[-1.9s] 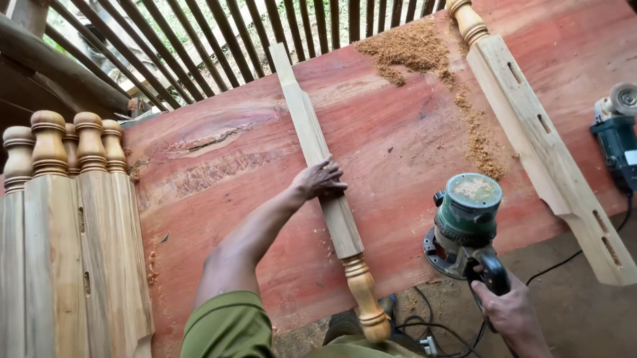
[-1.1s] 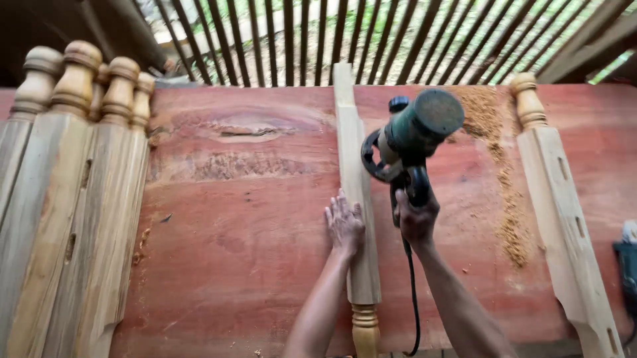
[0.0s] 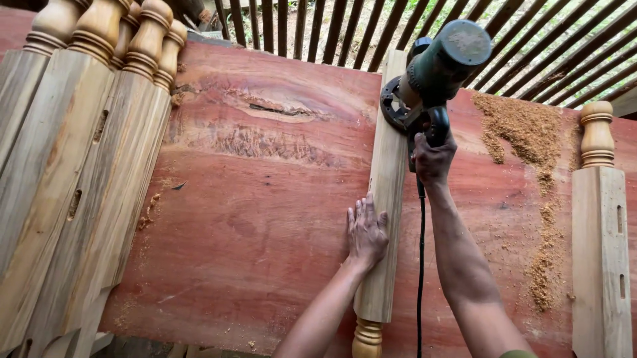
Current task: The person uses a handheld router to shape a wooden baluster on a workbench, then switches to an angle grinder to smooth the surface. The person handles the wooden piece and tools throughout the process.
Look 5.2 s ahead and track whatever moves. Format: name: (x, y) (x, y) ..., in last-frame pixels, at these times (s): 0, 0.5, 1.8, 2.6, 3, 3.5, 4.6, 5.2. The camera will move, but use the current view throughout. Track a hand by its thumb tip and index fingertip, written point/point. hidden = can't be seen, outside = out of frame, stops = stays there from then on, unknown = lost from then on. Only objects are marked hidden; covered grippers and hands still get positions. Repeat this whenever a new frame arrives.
green handheld router: (433, 80) (429, 78) (429, 87) (433, 107) (431, 127) (427, 170) (419, 250) (418, 304)
wooden baluster with turned end: (385, 191) (383, 190) (381, 191) (382, 204) (384, 211) (382, 244) (371, 268) (364, 281)
left hand: (385, 212)/(370, 192) (385, 212)/(368, 193) (384, 212)/(368, 193) (381, 213)/(368, 195) (378, 213)/(368, 197) (369, 279)/(362, 255) outside outside
right hand: (419, 134)/(422, 127) (415, 133)/(415, 126) (418, 146)/(418, 142) (412, 165)/(417, 161) (407, 185)/(409, 181) (404, 226)/(406, 221) (395, 303)/(397, 298) (393, 356)/(396, 352)

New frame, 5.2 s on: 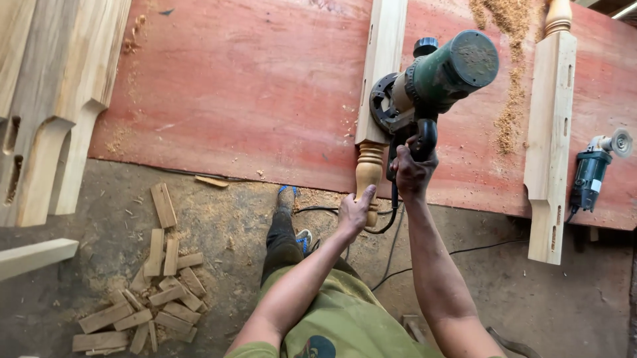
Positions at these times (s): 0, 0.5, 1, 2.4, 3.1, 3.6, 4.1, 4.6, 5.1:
green handheld router: (430, 87) (429, 119) (425, 136) (429, 100) (432, 67) (428, 52) (430, 33) (436, 7) outside
wooden baluster with turned end: (379, 80) (378, 81) (373, 89) (378, 76) (394, 54) (387, 68) (386, 69) (387, 64) (389, 60)
left hand: (376, 185)/(367, 206) (372, 186)/(365, 204) (369, 187)/(362, 204) (371, 187)/(356, 201) (382, 173)/(352, 138) (387, 150)/(363, 108) (387, 148)/(365, 104) (387, 146)/(367, 102) (389, 142)/(367, 100)
right hand: (402, 147)/(406, 141) (397, 178)/(401, 174) (396, 195)/(401, 191) (402, 161)/(404, 156) (413, 128)/(414, 122) (411, 111)/(413, 110) (413, 92)/(415, 90) (417, 70)/(419, 68) (423, 47)/(424, 45)

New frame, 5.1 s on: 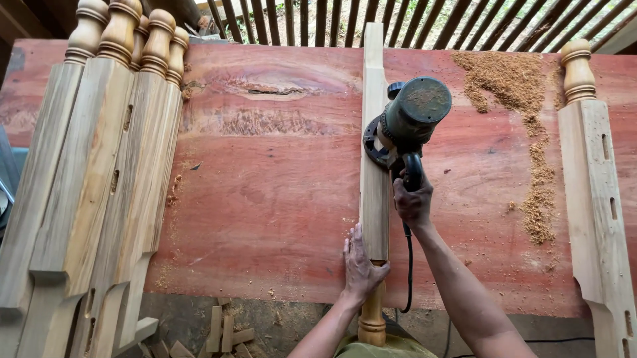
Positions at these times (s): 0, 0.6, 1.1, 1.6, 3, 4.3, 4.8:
green handheld router: (406, 121) (403, 103) (401, 84) (399, 72) (397, 60) (389, 52) (388, 44)
wooden baluster with turned end: (374, 184) (371, 175) (367, 170) (367, 161) (366, 153) stops
right hand: (400, 179)/(400, 177) (398, 157)/(400, 157) (397, 137)/(399, 136) (397, 126)/(399, 125) (402, 115)/(402, 109) (389, 103)/(393, 99) (388, 89)/(389, 84)

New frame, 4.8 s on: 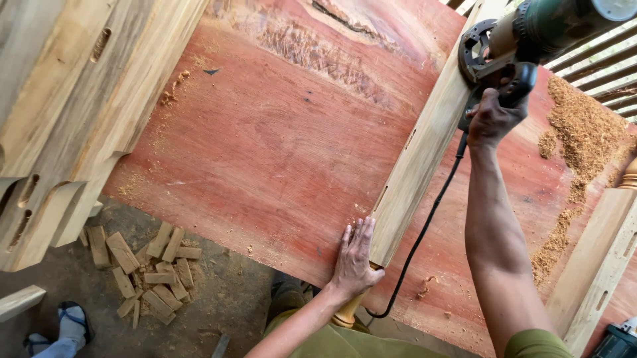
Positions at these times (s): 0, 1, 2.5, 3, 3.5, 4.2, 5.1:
green handheld router: (532, 35) (605, 160) (584, 3) (578, 5) (574, 9) (568, 10) (577, 11)
wooden baluster with turned end: (423, 149) (449, 195) (457, 153) (458, 150) (457, 150) (457, 152) (454, 165)
left hand: (379, 271)/(372, 220) (433, 259)/(418, 212) (444, 227)/(422, 187) stops
right hand: (492, 90)/(498, 85) (534, 209)/(540, 214) (541, 56)/(551, 49) (537, 55)/(547, 52) (538, 55)/(551, 48) (538, 63)/(544, 57) (524, 75)/(533, 74)

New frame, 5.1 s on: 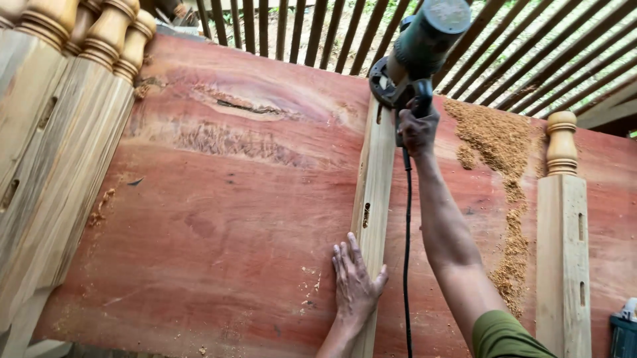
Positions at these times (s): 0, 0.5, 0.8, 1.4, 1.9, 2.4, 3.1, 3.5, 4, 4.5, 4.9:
green handheld router: (416, 55) (415, 70) (415, 82) (414, 104) (420, 109) (421, 124) (414, 186) (406, 239) (404, 306) outside outside
wooden baluster with turned end: (373, 204) (374, 210) (372, 216) (372, 218) (374, 220) (372, 227) (367, 251) (363, 278) (359, 286) (355, 290) (356, 295)
left hand: (385, 266)/(349, 235) (386, 269)/(349, 237) (386, 270)/(350, 238) (386, 271)/(349, 239) (388, 273)/(351, 239) (367, 263)/(352, 237) (322, 330)/(321, 321) outside outside outside outside
right hand: (403, 111)/(408, 108) (397, 129)/(402, 128) (397, 142)/(401, 141) (402, 164)/(408, 163) (405, 170)/(405, 165) (397, 179)/(398, 175) (387, 240)/(388, 237) (385, 289)/(386, 285) outside/(379, 354) outside outside

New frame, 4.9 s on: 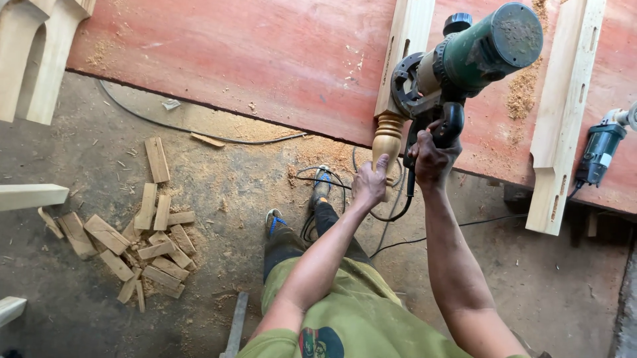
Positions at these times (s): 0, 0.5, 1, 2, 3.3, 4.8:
green handheld router: (463, 66) (458, 91) (456, 104) (463, 71) (471, 9) outside
wooden baluster with turned end: (408, 45) (407, 48) (406, 53) (410, 40) (418, 19) (414, 22)
left hand: (388, 154)/(383, 173) (385, 155)/(381, 174) (386, 155)/(384, 173) (391, 156)/(385, 174) (408, 91)/(384, 84) (419, 44)/(397, 18)
right hand: (421, 132)/(426, 126) (417, 155)/(423, 150) (414, 167)/(420, 162) (425, 140)/(429, 135) (441, 82)/(445, 74) (455, 8)/(459, 1)

